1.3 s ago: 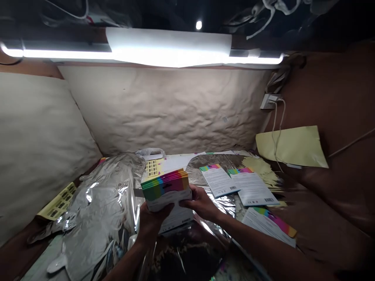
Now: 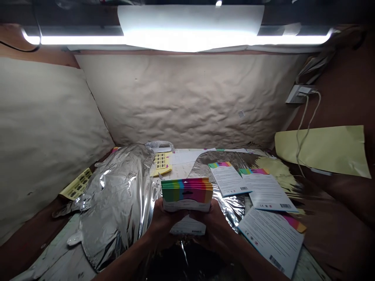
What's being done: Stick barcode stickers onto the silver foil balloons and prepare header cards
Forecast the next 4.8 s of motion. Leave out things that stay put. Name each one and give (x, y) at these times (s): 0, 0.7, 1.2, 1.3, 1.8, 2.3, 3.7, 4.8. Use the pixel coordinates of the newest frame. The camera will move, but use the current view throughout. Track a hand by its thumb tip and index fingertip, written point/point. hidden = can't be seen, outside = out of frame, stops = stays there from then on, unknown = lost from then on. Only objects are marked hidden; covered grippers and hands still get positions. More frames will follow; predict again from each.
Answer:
stack of rainbow-topped header cards: (187, 206) (189, 209) (192, 210) (193, 208) (190, 210) (194, 212) (195, 205) (189, 202)
white paper band: (187, 205) (188, 207) (170, 187) (168, 187) (179, 191) (191, 196) (196, 205) (190, 202)
left hand: (188, 213)/(184, 202) (189, 214)/(186, 203) (167, 185)/(177, 187) (167, 187)/(179, 190) (176, 197)/(184, 191) (184, 204)/(192, 197) (191, 199)/(191, 195) (185, 196)/(185, 193)
right hand: (191, 213)/(188, 203) (190, 216)/(190, 201) (205, 205)/(197, 197) (204, 203)/(197, 196) (199, 200)/(194, 193) (199, 202)/(194, 192) (197, 202)/(195, 196) (198, 198)/(196, 193)

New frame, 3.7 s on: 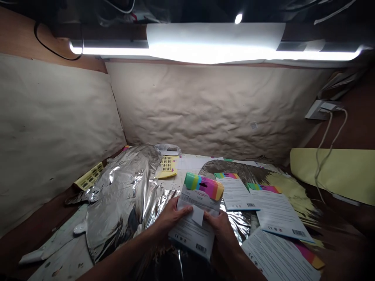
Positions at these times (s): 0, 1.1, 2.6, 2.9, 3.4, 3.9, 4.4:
stack of rainbow-topped header cards: (197, 215) (191, 210) (167, 193) (162, 190) (162, 190) (161, 194) (164, 196)
white paper band: (198, 215) (192, 210) (170, 187) (165, 185) (165, 184) (162, 186) hidden
left hand: (193, 207)/(194, 203) (188, 203)/(188, 200) (167, 187)/(157, 175) (160, 184)/(152, 171) (162, 184)/(163, 183) (159, 181)/(163, 186) (161, 184)/(161, 191)
right hand: (199, 211)/(198, 205) (201, 208)/(199, 202) (177, 168)/(178, 165) (183, 167)/(183, 169) (177, 167)/(178, 169) (167, 189)/(165, 189) (164, 187)/(158, 185)

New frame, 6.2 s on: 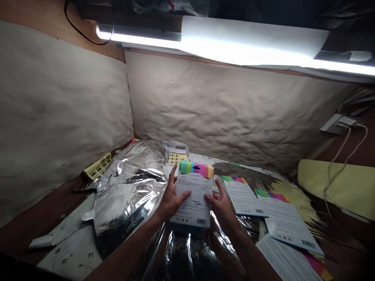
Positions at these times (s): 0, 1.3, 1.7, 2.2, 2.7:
white paper band: (197, 195) (199, 203) (198, 205) (197, 196) (196, 199)
left hand: (189, 189)/(178, 167) (197, 199)/(195, 191) (197, 198)/(193, 191) (193, 192)/(187, 186) (196, 194)/(190, 188)
right hand: (207, 192)/(217, 179) (205, 197)/(217, 181) (205, 198)/(218, 181) (207, 194)/(207, 199) (203, 195)/(208, 193)

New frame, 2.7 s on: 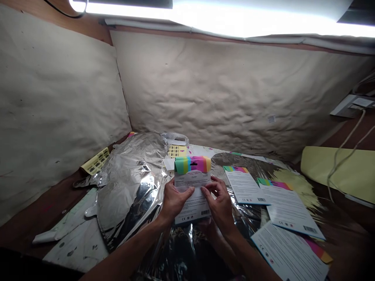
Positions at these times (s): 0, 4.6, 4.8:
silver foil balloon: (131, 186) (133, 180) (132, 175)
left hand: (196, 186)/(190, 180) (123, 141)/(122, 132) (133, 135)/(140, 128)
right hand: (204, 187)/(209, 185) (199, 160)/(201, 151) (173, 134)/(176, 134)

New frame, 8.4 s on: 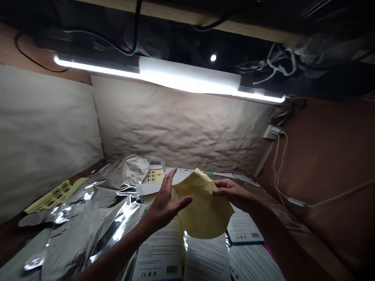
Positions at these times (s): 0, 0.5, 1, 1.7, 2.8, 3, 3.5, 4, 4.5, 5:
large yellow sticker backing sheet: (202, 205) (182, 200) (183, 205) (186, 199) (179, 198) (185, 188) (192, 193) (140, 187) (112, 178) (116, 186)
left hand: (189, 196)/(177, 169) (178, 180)/(179, 177) (181, 182)/(182, 182) (177, 175)/(178, 174) (182, 177)/(186, 177) (185, 180)/(187, 182) (181, 176)/(184, 178) (121, 185)/(121, 185) (109, 186)/(102, 184) (109, 186)/(102, 183)
right hand: (214, 191)/(205, 194) (190, 177)/(187, 172) (185, 182)/(181, 181) (183, 183)/(180, 175) (184, 181)/(181, 176) (187, 179)/(184, 178) (199, 173)/(195, 174) (169, 211)/(164, 214) (164, 213)/(161, 213) (161, 217)/(159, 218)

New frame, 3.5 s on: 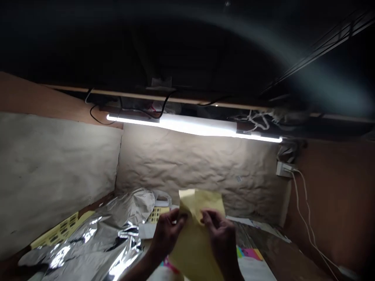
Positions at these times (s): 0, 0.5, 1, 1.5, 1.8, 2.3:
large yellow sticker backing sheet: (198, 234) (145, 224) (121, 210) (123, 220) (128, 222) (145, 238)
left hand: (188, 212)/(190, 216) (128, 219)/(127, 219) (117, 219)/(111, 216) (117, 218)/(112, 215) (119, 222)/(116, 221) (132, 226)/(134, 226)
right hand: (206, 211)/(202, 212) (172, 262)/(166, 265) (166, 265)/(163, 266) (163, 272)/(160, 273) outside/(157, 273) (172, 231)/(174, 225)

